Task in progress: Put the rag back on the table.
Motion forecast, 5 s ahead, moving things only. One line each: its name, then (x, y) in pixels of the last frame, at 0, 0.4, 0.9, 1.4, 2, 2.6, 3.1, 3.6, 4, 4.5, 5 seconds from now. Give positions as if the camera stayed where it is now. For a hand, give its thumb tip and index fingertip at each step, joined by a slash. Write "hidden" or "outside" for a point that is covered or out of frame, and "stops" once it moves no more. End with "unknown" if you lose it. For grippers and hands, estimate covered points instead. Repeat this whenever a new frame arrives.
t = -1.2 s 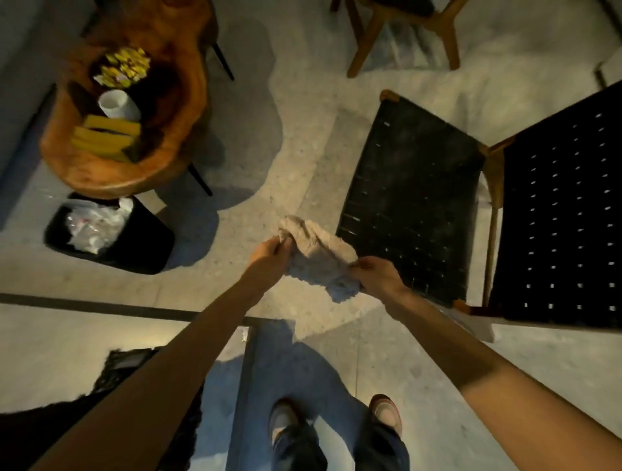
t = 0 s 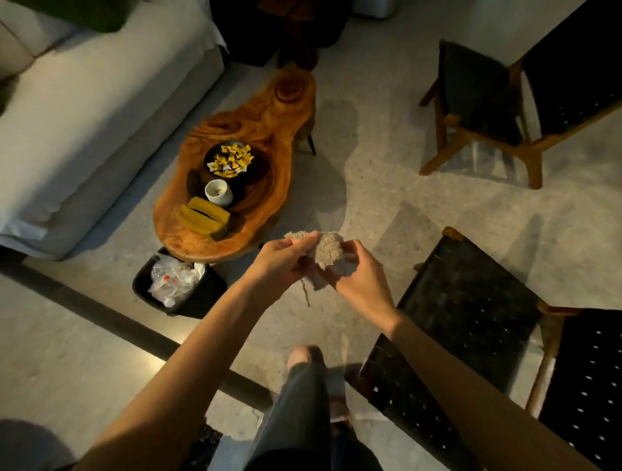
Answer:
beige textured rag: (321, 255) (296, 185) (306, 134) (315, 86) (272, 55) (276, 98) (278, 116) (278, 114) (278, 115) (277, 113) (267, 119)
left hand: (316, 234)/(321, 245) (282, 157)/(286, 159) (272, 121)/(272, 121) (289, 93)/(287, 88) (255, 74)/(251, 71) (271, 119)/(269, 120) (249, 123)/(250, 131) (256, 125)/(255, 125) (251, 124)/(250, 129) (260, 129)/(253, 133) (261, 134)/(257, 133)
right hand: (319, 272)/(331, 248) (329, 187)/(330, 180) (338, 121)/(335, 121) (338, 70)/(332, 72) (291, 32)/(288, 36) (296, 87)/(294, 90) (280, 100)/(277, 101) (289, 97)/(289, 98) (288, 95)/(288, 97) (287, 97)/(288, 96) (259, 120)/(259, 116)

